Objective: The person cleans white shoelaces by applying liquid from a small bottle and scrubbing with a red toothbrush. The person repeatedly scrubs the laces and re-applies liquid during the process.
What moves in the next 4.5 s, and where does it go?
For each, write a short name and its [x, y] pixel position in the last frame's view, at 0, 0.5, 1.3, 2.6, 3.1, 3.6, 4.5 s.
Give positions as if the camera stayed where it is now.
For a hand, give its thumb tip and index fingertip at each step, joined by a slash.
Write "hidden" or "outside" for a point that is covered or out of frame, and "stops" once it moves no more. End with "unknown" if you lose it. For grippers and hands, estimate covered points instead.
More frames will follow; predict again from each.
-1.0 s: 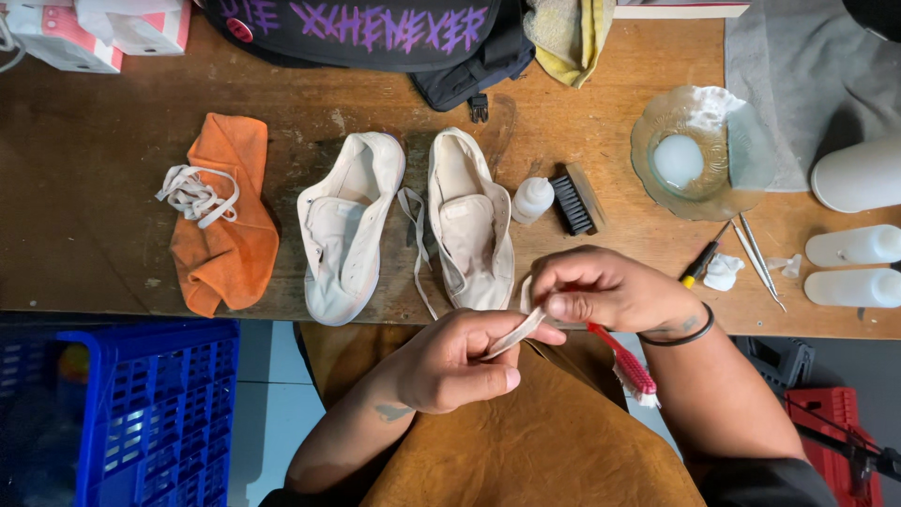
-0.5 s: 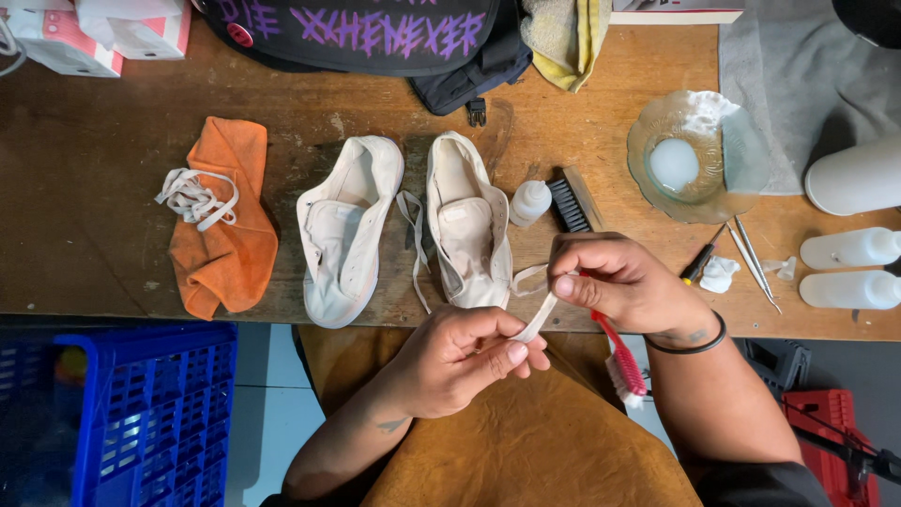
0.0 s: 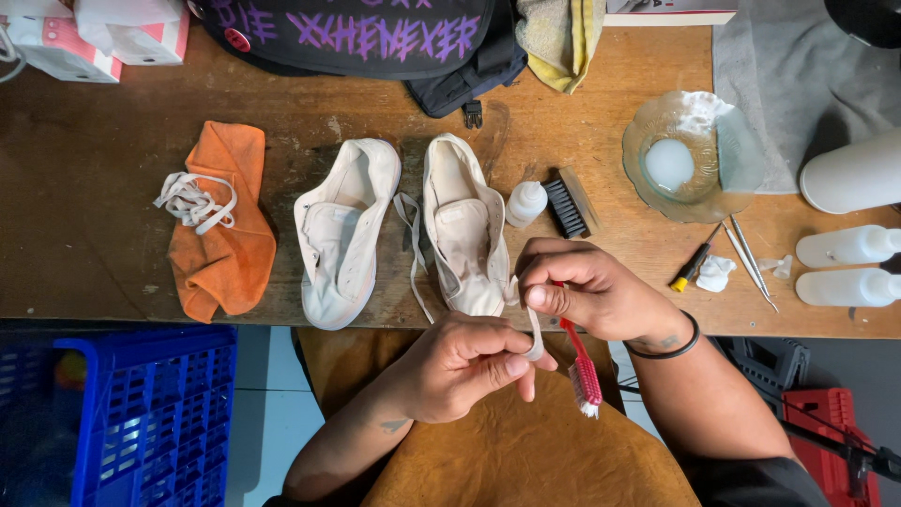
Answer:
red toothbrush: [574, 342] [581, 300] [550, 354] [565, 342] [591, 302] [590, 327] [610, 315]
white shoelace: [536, 335] [529, 336] [535, 345] [538, 341] [540, 342] [540, 328] [539, 314]
left hand: [528, 363]/[549, 367] [517, 365]/[535, 382] [523, 365]/[539, 368] [528, 358]/[534, 367] [533, 354]/[552, 374] [530, 354]/[518, 373] [515, 352]/[558, 304]
right hand: [531, 296]/[529, 309] [571, 242]/[583, 274] [548, 279]/[568, 305] [565, 267]/[589, 298] [606, 224]/[615, 262] [593, 246]/[614, 283] [642, 239]/[656, 280]

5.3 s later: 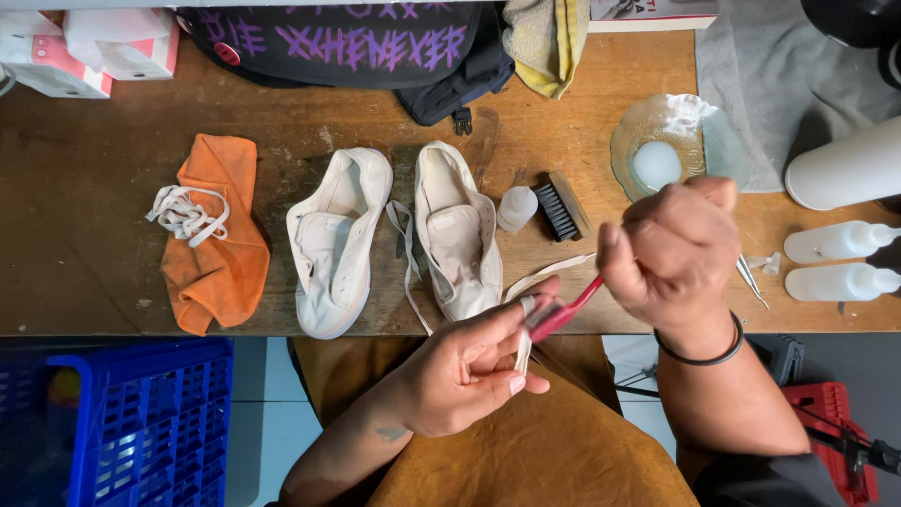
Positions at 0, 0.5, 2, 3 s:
red toothbrush: [584, 296] [565, 328] [619, 275] [802, 252]
white shoelace: [525, 335] [522, 321] [528, 306] [559, 270]
left hand: [524, 381]/[536, 292] [522, 386]/[541, 289] [498, 368]/[524, 341] [370, 335]/[387, 357]
right hand: [609, 220]/[636, 264] [559, 257]/[587, 285] [569, 215]/[578, 257] [771, 193]/[755, 230]

